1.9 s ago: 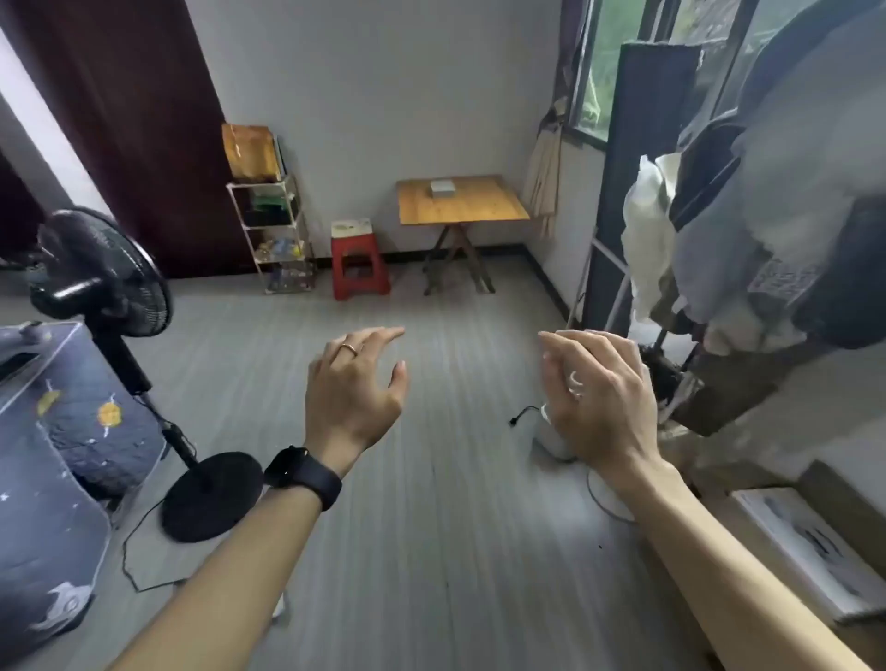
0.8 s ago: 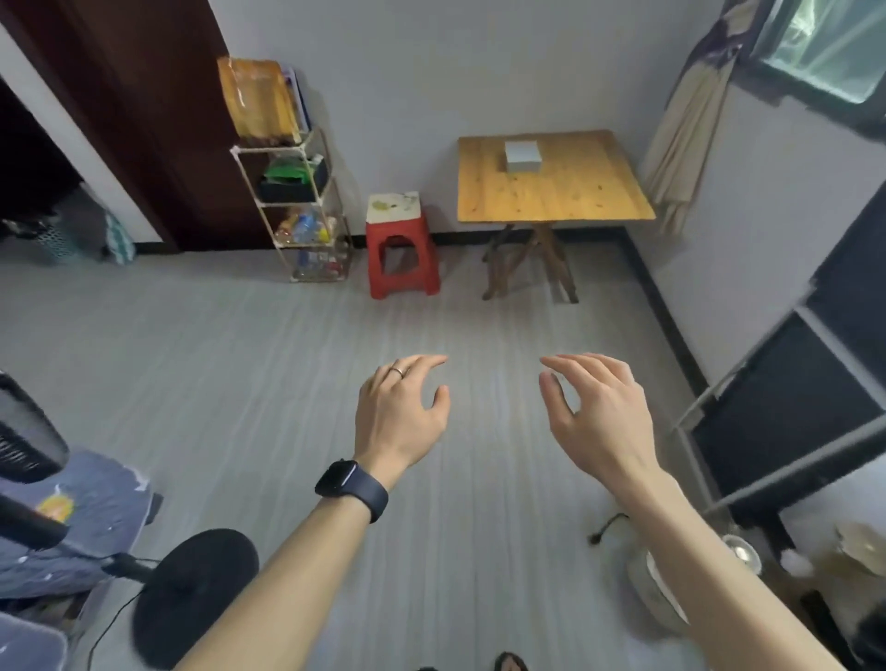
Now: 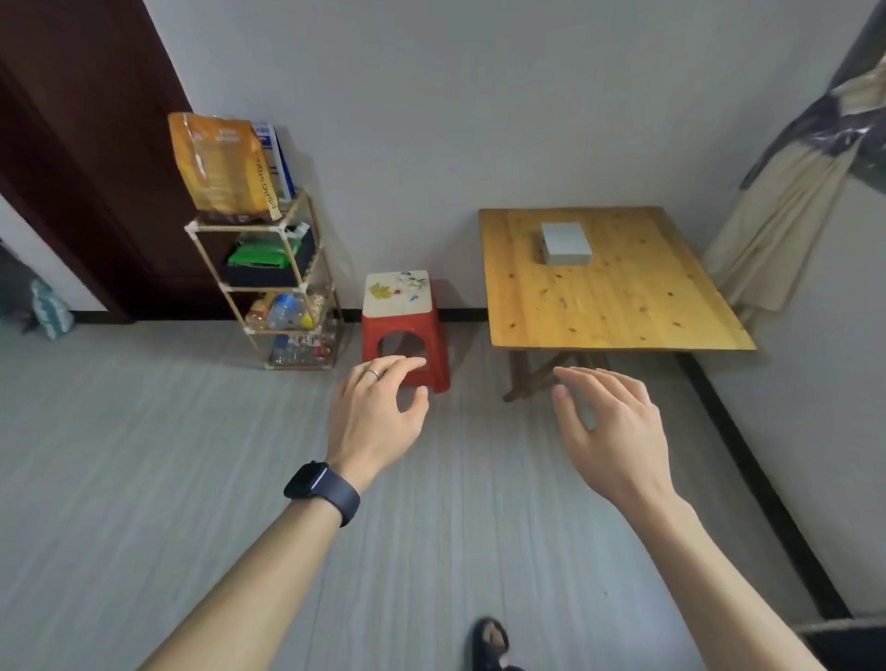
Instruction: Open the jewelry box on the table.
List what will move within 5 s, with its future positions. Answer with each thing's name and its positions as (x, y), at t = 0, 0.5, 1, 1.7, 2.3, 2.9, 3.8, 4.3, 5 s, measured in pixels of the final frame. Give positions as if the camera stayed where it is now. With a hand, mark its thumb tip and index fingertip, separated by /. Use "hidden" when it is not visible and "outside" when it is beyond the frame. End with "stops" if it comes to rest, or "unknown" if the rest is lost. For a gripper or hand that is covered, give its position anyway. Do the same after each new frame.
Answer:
gray jewelry box: (565, 244) (565, 244) (565, 244) (565, 244) (565, 244) (565, 244) (547, 240) (539, 242) (539, 242)
left hand: (418, 389)/(420, 363) (401, 238)/(401, 229) (417, 184)/(423, 178) (492, 153)/(499, 147) (558, 163)/(570, 162) (565, 214)/(578, 214) (526, 235)/(548, 227) (518, 235)/(532, 227) (518, 236)/(532, 227)
right hand: (564, 392)/(557, 373) (480, 231)/(478, 228) (473, 183)/(476, 185) (526, 156)/(530, 160) (572, 171)/(580, 180) (565, 222)/(575, 231) (525, 238)/(551, 246) (518, 247)/(538, 248) (518, 247)/(537, 249)

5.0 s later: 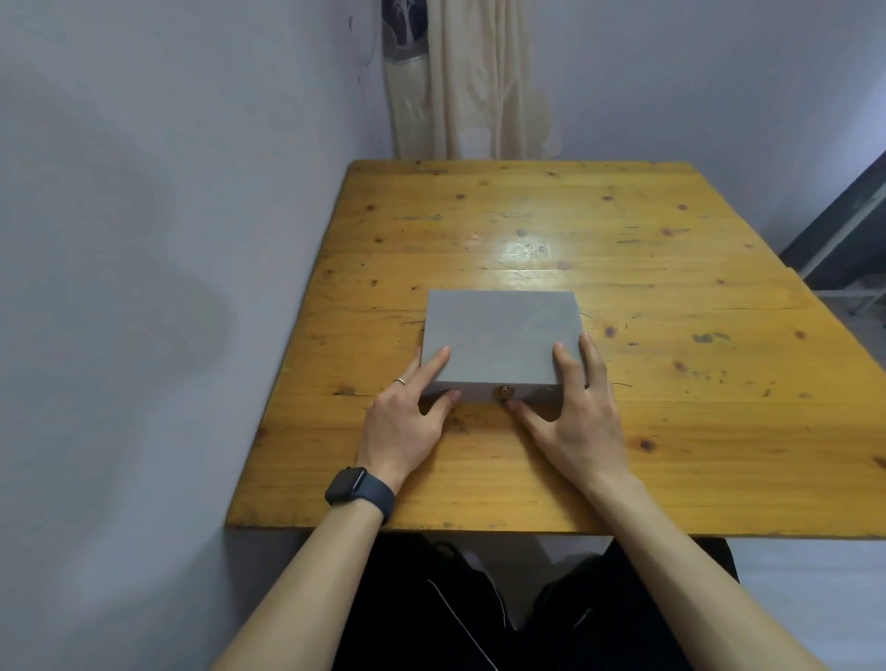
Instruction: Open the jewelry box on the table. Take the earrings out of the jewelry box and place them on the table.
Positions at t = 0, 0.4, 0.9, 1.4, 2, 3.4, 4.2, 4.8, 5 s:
gray jewelry box: (501, 343) (501, 341) (513, 338) (507, 304) (504, 297) (496, 275) stops
blue feather earring: hidden hidden hidden (454, 251) (454, 251) (454, 251) (434, 219) (415, 206) (414, 214)
blue feather earring: hidden hidden hidden (471, 249) (471, 249) (471, 249) (452, 225) (465, 187) (465, 224)
left hand: (455, 394)/(444, 345) (455, 393)/(442, 344) (461, 352)/(441, 316) (452, 203)/(440, 184) (437, 219)/(424, 177) (440, 296)/(422, 272) (427, 232)/(422, 233) (426, 197)/(418, 201) (418, 213)/(407, 215)
right hand: (510, 403)/(557, 347) (525, 375)/(560, 344) (572, 361)/(613, 311) (552, 367)/(576, 327) (520, 387)/(572, 322) (510, 328)/(546, 282) (454, 240)/(458, 248) (470, 191)/(470, 198) (470, 227)/(473, 225)

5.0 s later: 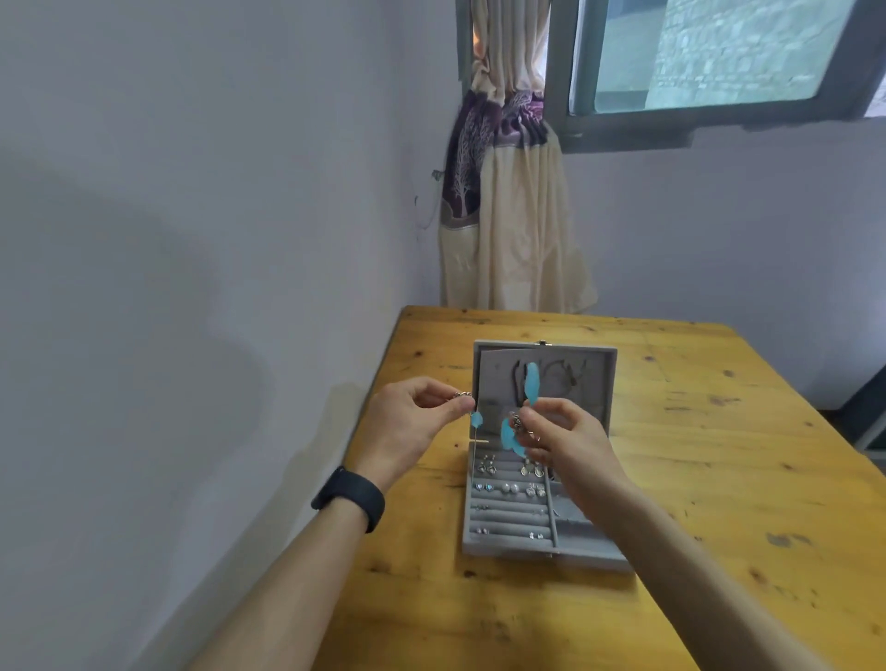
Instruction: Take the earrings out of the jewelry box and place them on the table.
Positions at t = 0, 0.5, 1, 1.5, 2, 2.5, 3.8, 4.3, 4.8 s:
blue feather earring: (475, 418) (445, 605) outside outside (356, 662) (360, 626) (352, 630) (350, 620) (350, 620)
blue feather earring: (521, 419) (494, 613) (478, 664) outside (422, 646) (408, 618) (408, 627) (405, 622) (401, 624)
left hand: (474, 398)/(462, 397) (459, 559)/(438, 551) (427, 616)/(426, 605) (368, 624)/(371, 618) (376, 576)/(378, 570) (378, 557)/(361, 535) (382, 655)/(382, 629) outside/(399, 653) outside/(392, 649)
right hand: (522, 410)/(524, 406) (510, 586)/(509, 568) (497, 642)/(489, 633) outside/(409, 666) (411, 591)/(400, 590) (408, 581)/(413, 561) (415, 616)/(412, 591) (422, 609)/(408, 580) (419, 619)/(399, 588)

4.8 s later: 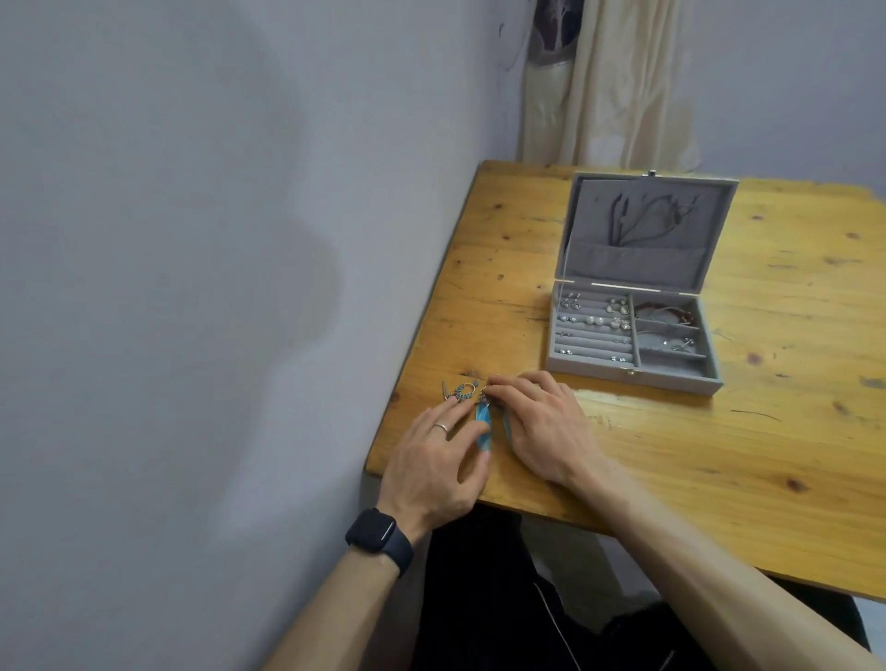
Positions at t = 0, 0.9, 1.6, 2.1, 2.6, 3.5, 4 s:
blue feather earring: (487, 421) (507, 425) stops
jeweled cluster earring: (565, 300) (565, 300) (572, 289) (578, 280) (571, 347) (553, 391) (544, 414)
jeweled cluster earring: (574, 300) (574, 300) (583, 292) (589, 286) (631, 354) (567, 412) (565, 418)
left hand: (485, 452)/(485, 429) (564, 311)/(562, 293) (574, 280)/(566, 283) (579, 271)/(575, 278) (574, 333)/(572, 334) (566, 396)/(553, 398) (558, 382)/(541, 388)
right hand: (509, 409)/(489, 390) (635, 326)/(638, 307) (585, 283)/(577, 280) (594, 280)/(591, 281) (640, 355)/(639, 350) (581, 410)/(577, 409) (580, 406)/(572, 407)

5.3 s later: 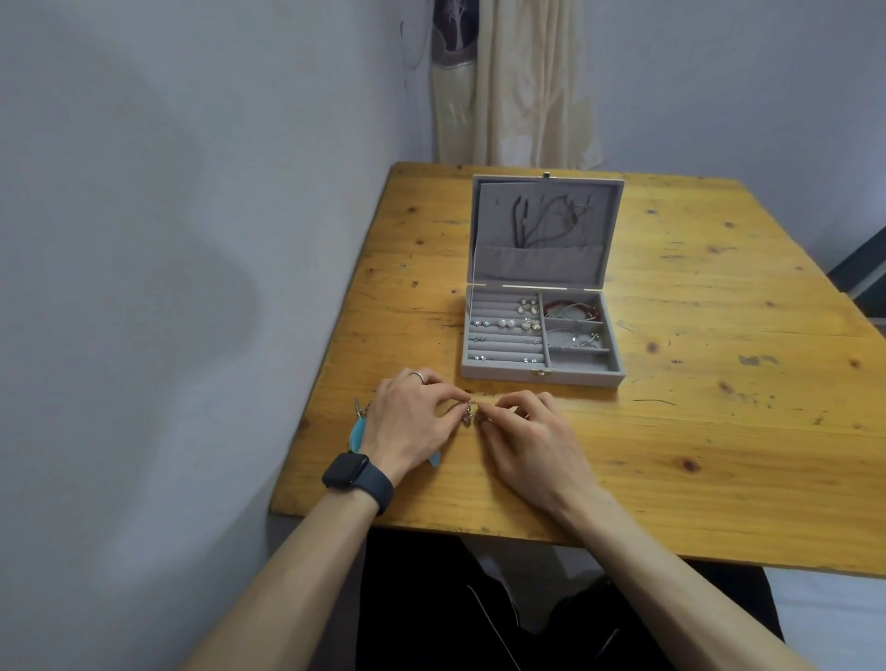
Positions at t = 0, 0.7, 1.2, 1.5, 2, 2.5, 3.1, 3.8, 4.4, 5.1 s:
oval drop earring: (522, 307) (522, 307) (524, 306) (525, 305) (516, 282) (523, 387) (509, 418) (509, 409) (502, 421) (501, 421)
oval drop earring: (533, 307) (533, 307) (533, 309) (533, 310) (542, 348) (555, 397) (530, 422) (524, 413) stops
left hand: (468, 398)/(466, 392) (477, 325)/(481, 313) (527, 281)/(518, 279) (529, 287)/(525, 284) (516, 274)/(516, 276) (523, 378)/(522, 379) (515, 395)/(511, 397) (512, 400)/(508, 396) (503, 405)/(507, 399) (526, 304)/(523, 296)
right hand: (490, 424)/(482, 406) (532, 354)/(527, 327) (539, 289)/(532, 285) (536, 294)/(525, 290) (536, 290)/(536, 294) (563, 395)/(562, 395) (533, 405)/(527, 408) (527, 413)/(525, 404) (532, 424)/(530, 412) (544, 326)/(541, 318)

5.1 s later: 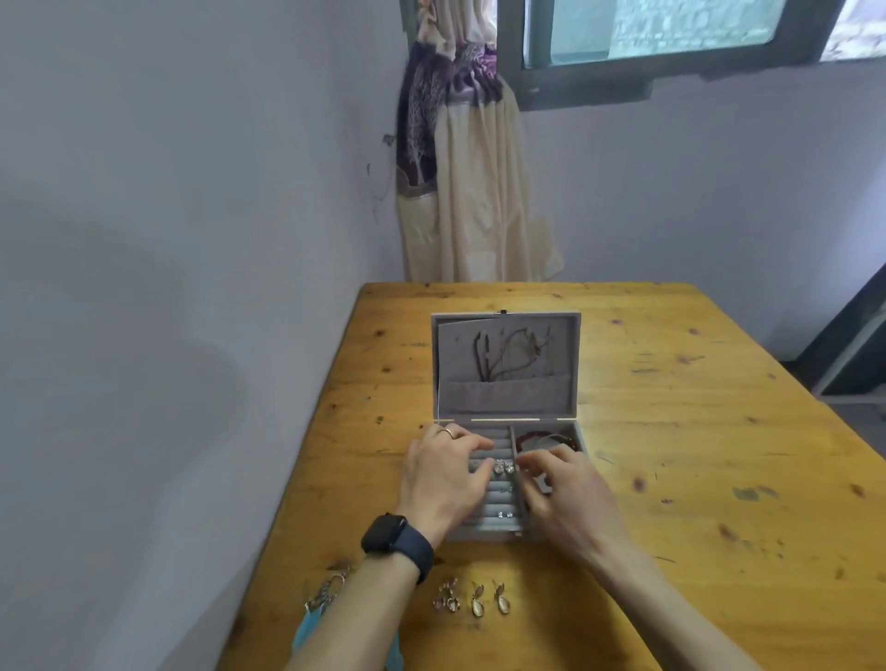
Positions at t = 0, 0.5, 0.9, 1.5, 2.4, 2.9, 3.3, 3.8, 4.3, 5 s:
small gold earring: (498, 468) (499, 465) (500, 468) (542, 597) (545, 593) (546, 594) (546, 597) (546, 597) (546, 597) hidden
small gold earring: (509, 468) (507, 467) (516, 471) (550, 601) (570, 597) (565, 596) (564, 597) (564, 597) (564, 597) hidden
pearl stud earring: (473, 467) (473, 467) (473, 467) (473, 467) (473, 467) (473, 467) (473, 467) (473, 467) (473, 465) (432, 597)
pearl stud earring: (482, 467) (482, 467) (482, 467) (482, 467) (482, 467) (482, 467) (482, 467) (482, 467) (481, 465) (456, 612)
left hand: (494, 449)/(491, 437) (503, 454)/(496, 451) (504, 462)/(496, 463) (552, 583)/(538, 579) (547, 584)/(540, 575) (543, 579)/(537, 572) (492, 531)/(494, 507) (474, 451)/(467, 423) (478, 453)/(473, 444) (439, 584)/(433, 573)
right hand: (517, 471)/(513, 459) (506, 466)/(504, 457) (516, 473)/(516, 469) (550, 609)/(547, 603) (580, 592)/(572, 586) (577, 596)/(564, 575) (576, 571)/(560, 551) (491, 458)/(491, 440) (479, 458)/(476, 452) (457, 623)/(454, 621)

